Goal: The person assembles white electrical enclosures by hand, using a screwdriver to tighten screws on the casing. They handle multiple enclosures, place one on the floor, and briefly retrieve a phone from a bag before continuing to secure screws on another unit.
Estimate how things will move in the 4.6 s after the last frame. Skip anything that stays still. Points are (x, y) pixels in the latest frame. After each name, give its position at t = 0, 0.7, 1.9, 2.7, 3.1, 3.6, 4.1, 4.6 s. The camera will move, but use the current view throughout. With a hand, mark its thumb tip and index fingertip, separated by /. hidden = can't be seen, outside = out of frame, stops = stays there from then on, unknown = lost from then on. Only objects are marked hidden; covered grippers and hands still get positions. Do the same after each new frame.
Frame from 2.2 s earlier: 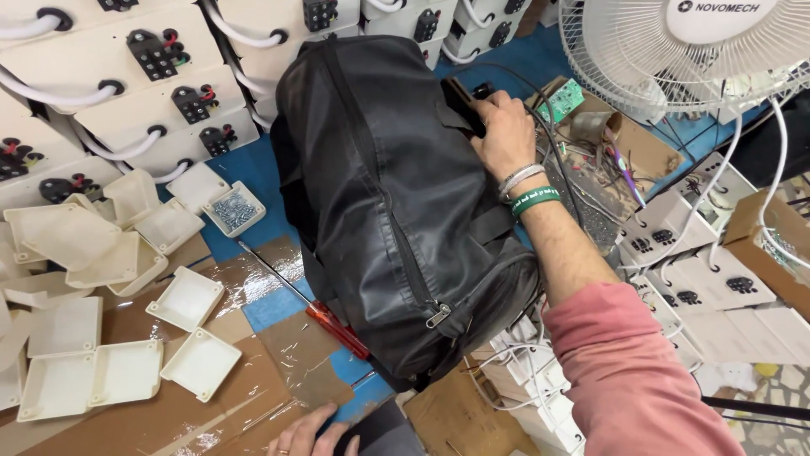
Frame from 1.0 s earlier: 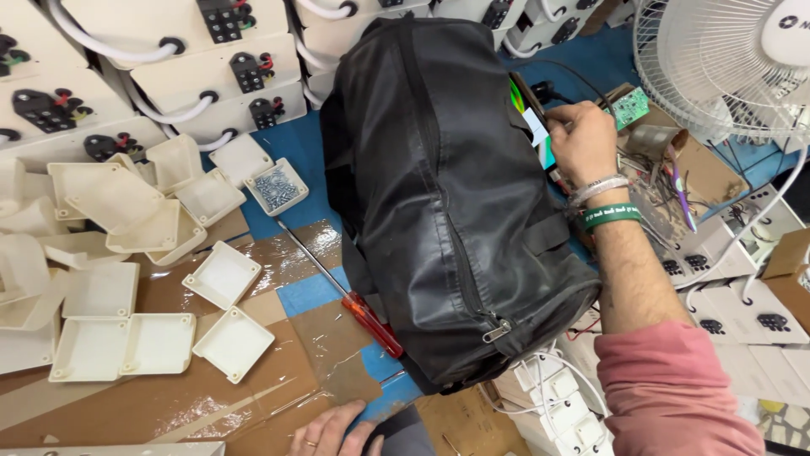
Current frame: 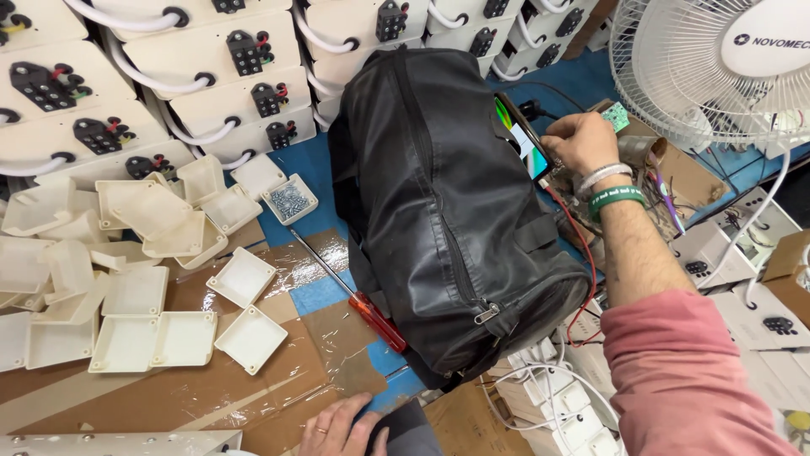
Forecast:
black smartphone: (526, 129) (514, 115) (513, 117) (517, 127) (515, 126) (568, 86) (513, 406) outside
left hand: (381, 430)/(373, 415) (382, 426)/(374, 414) (377, 424)/(370, 414) (381, 426)/(373, 416) (381, 427)/(374, 415) (382, 427)/(376, 413) (407, 454)/(394, 418) outside
right hand: (546, 141)/(551, 134) (519, 130)/(524, 124) (520, 134)/(523, 125) (535, 130)/(536, 124) (521, 129)/(527, 119) (583, 87)/(589, 84) (546, 412)/(545, 418) outside

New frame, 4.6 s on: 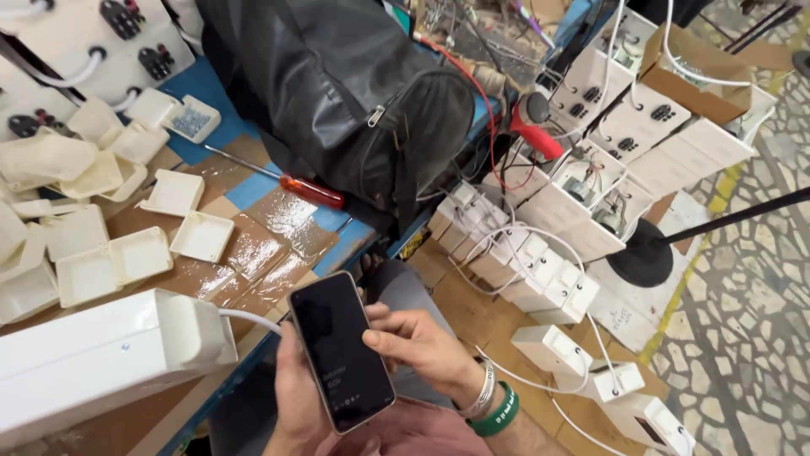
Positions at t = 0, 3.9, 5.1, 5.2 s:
black smartphone: (342, 351) outside hidden hidden
white electrical enclosure with cable: (101, 365) (101, 365) (156, 300) (157, 299)
left hand: (285, 317)/(359, 291) (369, 345)/(368, 340) outside (63, 443)/(18, 446)
right hand: (372, 334)/(362, 341) (406, 2)/outside (171, 352)/(138, 269) (190, 336)/(162, 255)

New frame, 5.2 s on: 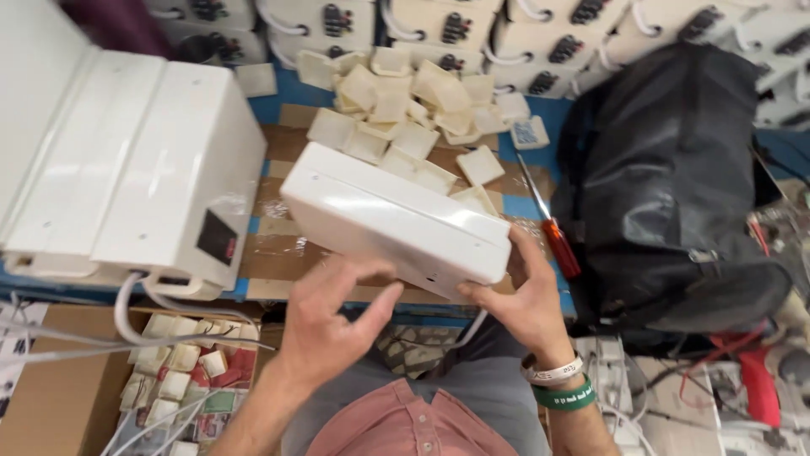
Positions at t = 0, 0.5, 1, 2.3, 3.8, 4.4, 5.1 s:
white electrical enclosure with cable: (397, 220) (364, 215) (362, 215) (368, 209) (367, 209) (373, 209) (381, 214)
red-handled screwdriver: (547, 218) (547, 218) (547, 218) (554, 214) (541, 349) (545, 350) (542, 361)
left hand: (393, 290)/(384, 270) (507, 220)/(495, 208) (502, 218)/(491, 205) (490, 241)/(482, 212) (479, 297)/(500, 230) (475, 298)/(499, 230) (467, 298)/(497, 232)
right hand: (463, 291)/(493, 226) (501, 287)/(525, 230) (507, 280)/(503, 246) (564, 243)/(572, 217) (569, 372)/(575, 347) (569, 367)/(577, 345) (566, 392)/(566, 382)

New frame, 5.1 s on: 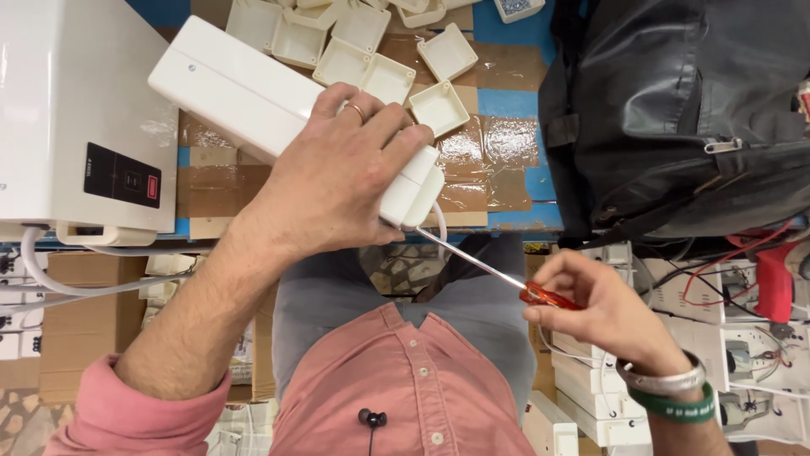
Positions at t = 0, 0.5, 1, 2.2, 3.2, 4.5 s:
left hand: (399, 221)/(423, 133) (392, 209)/(416, 134) (396, 225)/(414, 136) (396, 225)/(417, 135) (399, 224)/(408, 160) (430, 228)/(445, 229)
right hand: (529, 312)/(531, 301) (525, 319)/(527, 296) (531, 302)/(532, 294) (524, 301)/(526, 291) (496, 282)/(526, 268) (533, 304)/(538, 273)

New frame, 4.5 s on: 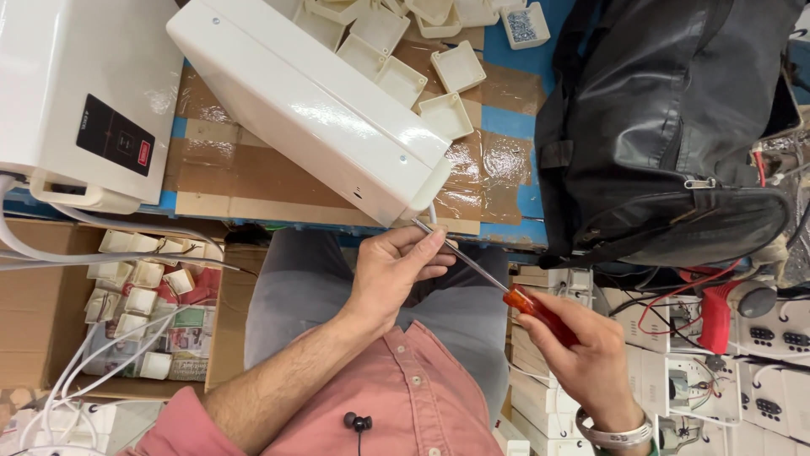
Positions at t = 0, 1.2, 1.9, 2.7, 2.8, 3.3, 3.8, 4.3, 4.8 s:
left hand: (436, 236)/(449, 240) (440, 242)/(454, 244) (432, 232)/(450, 234) (428, 232)/(446, 222) (427, 230)/(443, 228) (429, 237)/(450, 226) (420, 229)/(442, 221) (427, 229)/(446, 238) (428, 227)/(452, 233)
right hand: (523, 319)/(530, 291) (565, 314)/(536, 308) (525, 320)/(541, 298) (536, 320)/(532, 296) (530, 318)/(546, 298) (533, 327)/(539, 292) (535, 315)/(519, 301) (518, 315)/(536, 291) (535, 319)/(550, 303)

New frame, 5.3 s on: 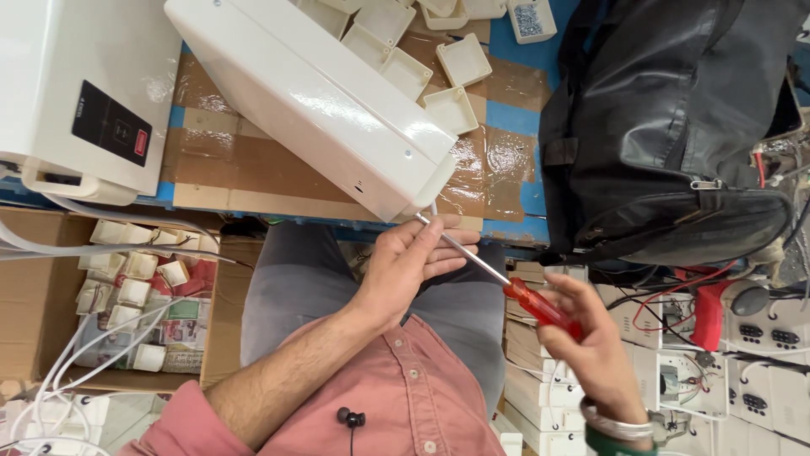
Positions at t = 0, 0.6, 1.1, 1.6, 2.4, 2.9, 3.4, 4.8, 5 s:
red-handled screwdriver: (502, 280) (509, 279) (507, 283) (508, 294) (503, 280) (497, 284) (493, 283) (484, 287) (492, 281)
left hand: (433, 223)/(458, 222) (431, 220)/(458, 214) (435, 224)/(461, 221) (449, 238)/(474, 233) (434, 224)/(456, 221) (421, 222)/(442, 220) (427, 222)/(445, 237) (437, 136)/(415, 133) (433, 138)/(417, 134)
right hand: (542, 326)/(556, 291) (551, 318)/(542, 297) (541, 318)/(537, 297) (538, 337)/(550, 306) (545, 291)/(521, 305) (515, 310)/(526, 292) (531, 315)/(532, 285) (504, 314)/(520, 298) (505, 306)/(505, 294)

